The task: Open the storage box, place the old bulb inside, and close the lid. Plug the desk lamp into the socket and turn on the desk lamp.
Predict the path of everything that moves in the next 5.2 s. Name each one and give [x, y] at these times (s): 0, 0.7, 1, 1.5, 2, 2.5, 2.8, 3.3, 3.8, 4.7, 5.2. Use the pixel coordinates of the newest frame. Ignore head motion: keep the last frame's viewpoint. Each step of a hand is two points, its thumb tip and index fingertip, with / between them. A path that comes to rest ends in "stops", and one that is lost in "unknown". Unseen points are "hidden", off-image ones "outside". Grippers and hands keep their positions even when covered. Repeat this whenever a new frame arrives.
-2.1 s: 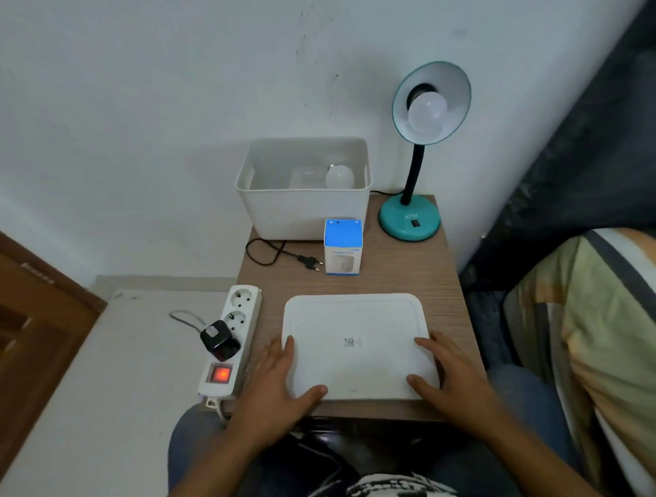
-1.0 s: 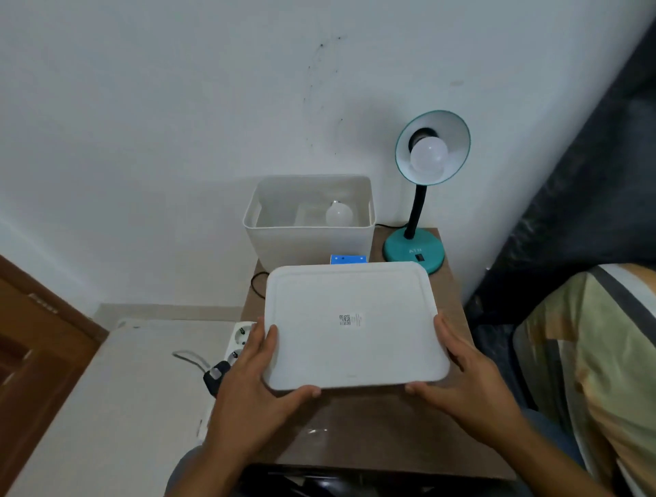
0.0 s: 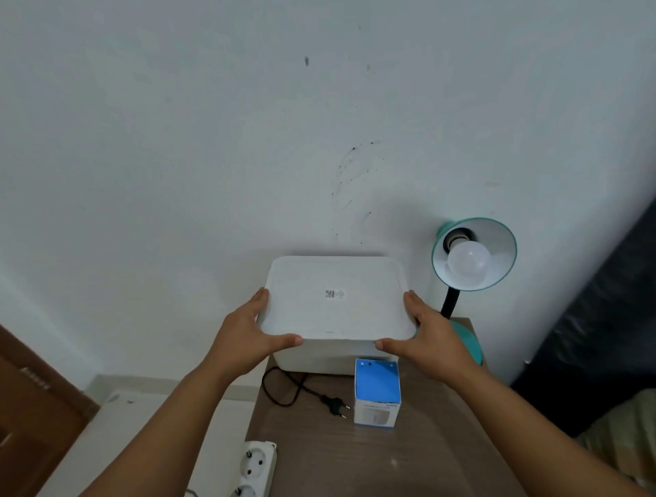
black lamp plug with cord: [334, 405] [334, 405] [334, 405] [334, 405] [334, 405] [326, 415] [314, 439] [292, 444] [254, 452] [250, 457] [252, 462]
left hand: [302, 338]/[264, 283] [300, 335]/[276, 302] [302, 328]/[278, 297] [262, 376]/[243, 342] [239, 468]/[243, 433] [237, 484]/[247, 445] stops
right hand: [375, 342]/[408, 287] [371, 335]/[401, 286] [372, 334]/[402, 289] [393, 366]/[397, 330] [320, 446]/[323, 403] [323, 426]/[318, 409] [312, 448]/[311, 423] [288, 445]/[283, 436] [255, 453]/[241, 450] [251, 456]/[240, 460] [243, 463]/[241, 462]

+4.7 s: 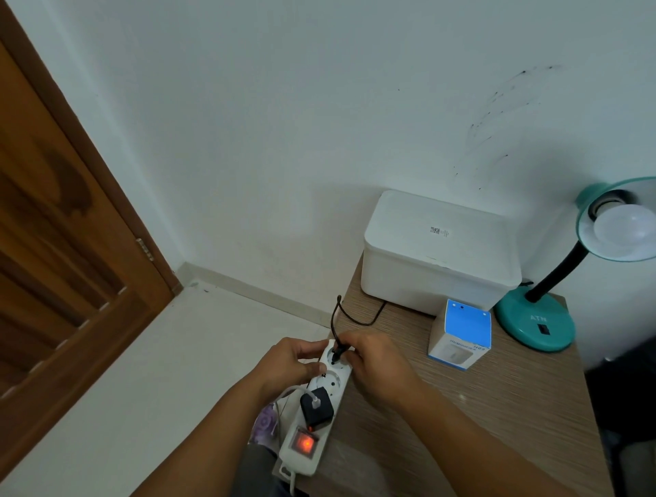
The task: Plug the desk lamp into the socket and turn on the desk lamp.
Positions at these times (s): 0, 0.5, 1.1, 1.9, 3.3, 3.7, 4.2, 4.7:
black lamp plug with cord: [338, 350] [340, 355] [338, 357] hidden [363, 349] stops
left hand: [325, 369]/[335, 345] [325, 369]/[335, 345] [325, 369]/[336, 346] [460, 359]/[459, 341] [544, 363]/[521, 318] stops
right hand: [342, 350]/[332, 350] [335, 352]/[332, 352] [334, 353]/[330, 354] [486, 415]/[480, 395] [544, 355]/[553, 324] stops

